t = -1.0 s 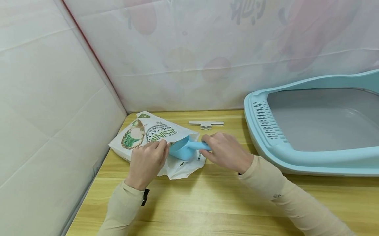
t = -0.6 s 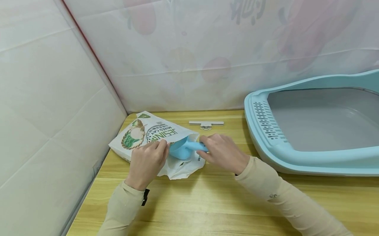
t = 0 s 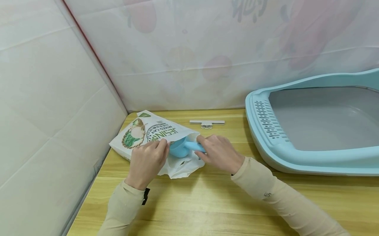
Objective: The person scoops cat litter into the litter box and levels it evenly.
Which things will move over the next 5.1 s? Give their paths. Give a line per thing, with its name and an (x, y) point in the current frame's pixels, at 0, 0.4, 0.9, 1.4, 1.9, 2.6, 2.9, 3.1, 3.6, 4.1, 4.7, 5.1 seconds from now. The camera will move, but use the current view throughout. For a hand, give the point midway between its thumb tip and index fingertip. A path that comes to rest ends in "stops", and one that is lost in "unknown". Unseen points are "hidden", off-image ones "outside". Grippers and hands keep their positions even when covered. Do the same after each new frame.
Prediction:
scoopful of beige litter pellets: hidden hidden hidden hidden hidden (175, 144) (175, 144) (175, 144) (177, 147) (179, 147) (181, 147) (183, 148)
right hand: (205, 151) (203, 150) (200, 150) (196, 149) (195, 151) (204, 156) (203, 157) (204, 158) (207, 157) (210, 154) (215, 152) (220, 154)

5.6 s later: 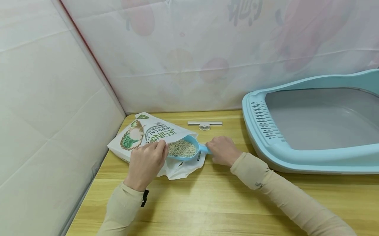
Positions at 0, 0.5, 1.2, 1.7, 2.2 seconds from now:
blue plastic scoop: (187, 149) (189, 148) (193, 145) (194, 144) (196, 143)
scoopful of beige litter pellets: (182, 149) (184, 148) (189, 146) (190, 146) (193, 145)
right hand: (220, 153) (224, 151) (231, 146) (234, 143) (238, 138)

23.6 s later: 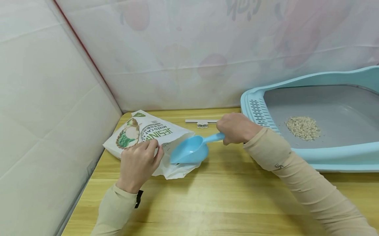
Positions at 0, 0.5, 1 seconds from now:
right hand: (232, 139) (226, 144) (219, 142)

